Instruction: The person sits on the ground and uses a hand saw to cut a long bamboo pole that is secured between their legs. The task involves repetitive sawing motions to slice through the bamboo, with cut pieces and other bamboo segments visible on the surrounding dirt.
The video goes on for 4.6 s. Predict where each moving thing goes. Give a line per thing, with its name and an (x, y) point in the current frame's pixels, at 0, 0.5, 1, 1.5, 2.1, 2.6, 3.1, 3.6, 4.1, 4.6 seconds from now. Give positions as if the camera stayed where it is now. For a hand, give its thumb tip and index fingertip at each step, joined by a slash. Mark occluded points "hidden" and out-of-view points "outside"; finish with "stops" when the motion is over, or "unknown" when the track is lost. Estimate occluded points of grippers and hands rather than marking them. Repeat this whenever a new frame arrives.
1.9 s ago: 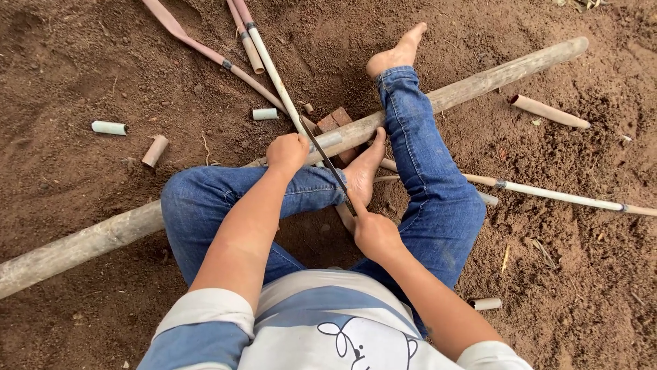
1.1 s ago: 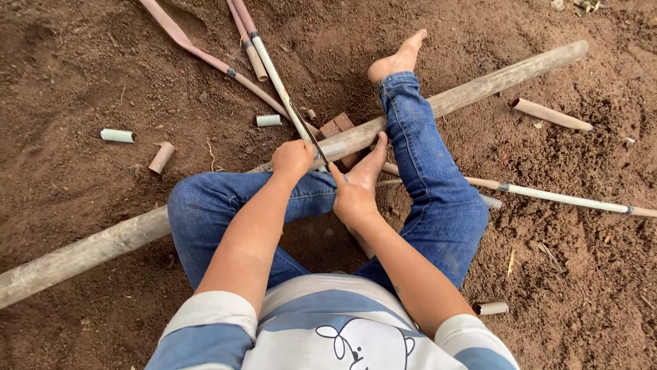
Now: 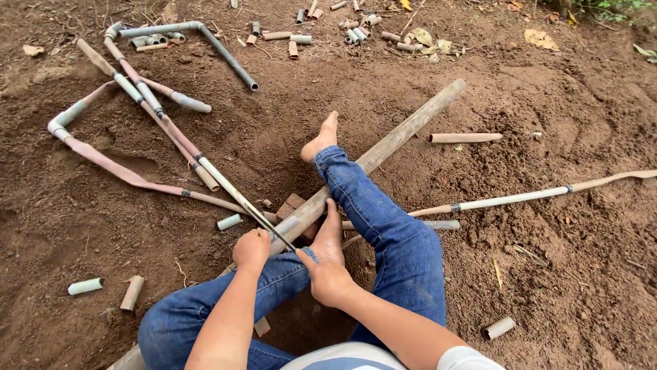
hand saw with thin dark blade: (291, 248) (290, 246) (288, 247) (291, 248) (291, 252) (309, 256) (301, 258) (307, 264) stops
right hand: (307, 262)/(320, 222) (306, 262)/(321, 221) (297, 252)/(333, 205) (316, 281)/(303, 253) (316, 277)/(301, 251) (329, 288)/(319, 269) (330, 295)/(313, 268) (331, 296)/(316, 268) (336, 297)/(324, 269) (331, 300)/(320, 272)

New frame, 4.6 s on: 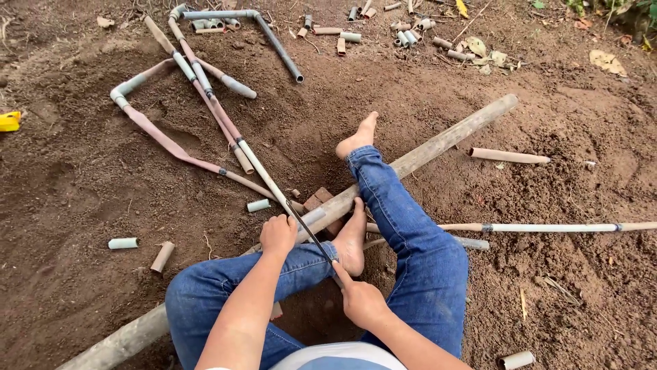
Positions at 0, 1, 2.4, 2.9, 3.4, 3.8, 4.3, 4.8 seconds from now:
hand saw with thin dark blade: (324, 253) (321, 260) (320, 248) (323, 252) (322, 251) (312, 238) (322, 248) (318, 243)
right hand: (346, 291)/(339, 261) (342, 302)/(331, 268) (342, 279)/(330, 255) (346, 286)/(335, 257) (344, 284)/(332, 256) (325, 252)/(346, 217) (346, 279)/(334, 252) (345, 277)/(330, 249)

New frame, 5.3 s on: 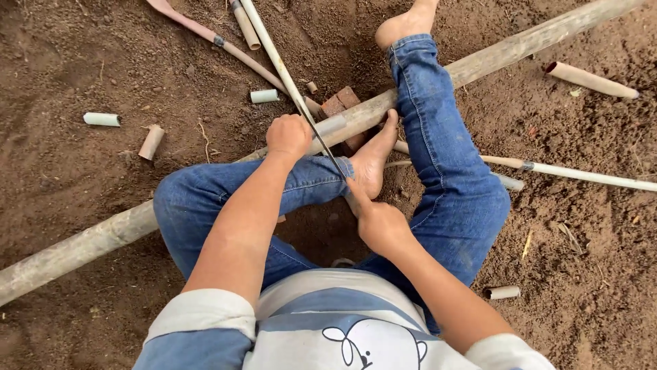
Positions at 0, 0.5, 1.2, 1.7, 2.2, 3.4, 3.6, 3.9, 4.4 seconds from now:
hand saw with thin dark blade: (340, 171) (340, 178) (330, 159) (330, 151) (329, 150) (331, 156) (331, 158) (330, 157) (339, 163)
short pale grey pipe piece: (327, 126) (323, 133) (333, 137) (321, 127) (316, 133) (318, 130) (318, 131) (318, 133) (310, 121)
left hand: (300, 117)/(297, 135) (299, 120)/(296, 137) (305, 125)/(302, 140) (295, 122)/(292, 124) (310, 147)/(299, 132) (313, 153)/(308, 141) (309, 152)/(301, 135) (301, 148)/(299, 133) (299, 136)/(289, 133)
right hand: (361, 208)/(351, 176) (365, 210)/(347, 183) (344, 188)/(337, 159) (340, 178)/(340, 154) (338, 175)/(338, 156) (339, 177)/(338, 164) (339, 174)/(337, 165) (342, 178)/(340, 166) (351, 186)/(351, 174)

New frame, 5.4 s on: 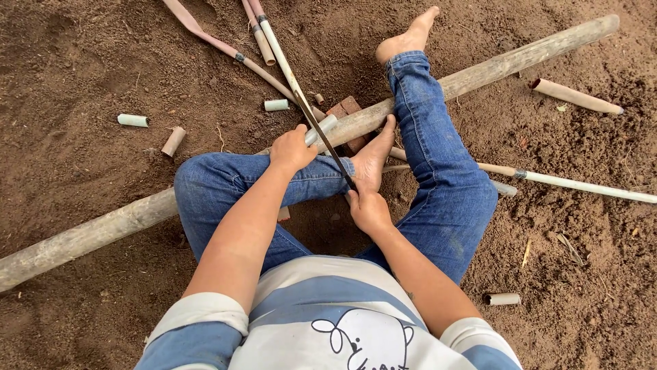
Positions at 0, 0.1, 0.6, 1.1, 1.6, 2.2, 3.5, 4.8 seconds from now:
right hand: (353, 192)/(352, 179) (352, 193)/(351, 179) (351, 195)/(350, 181) (349, 189)/(354, 194) (349, 186)/(354, 195) (350, 191)/(354, 194) (353, 193)/(357, 204) (351, 194)/(354, 190)

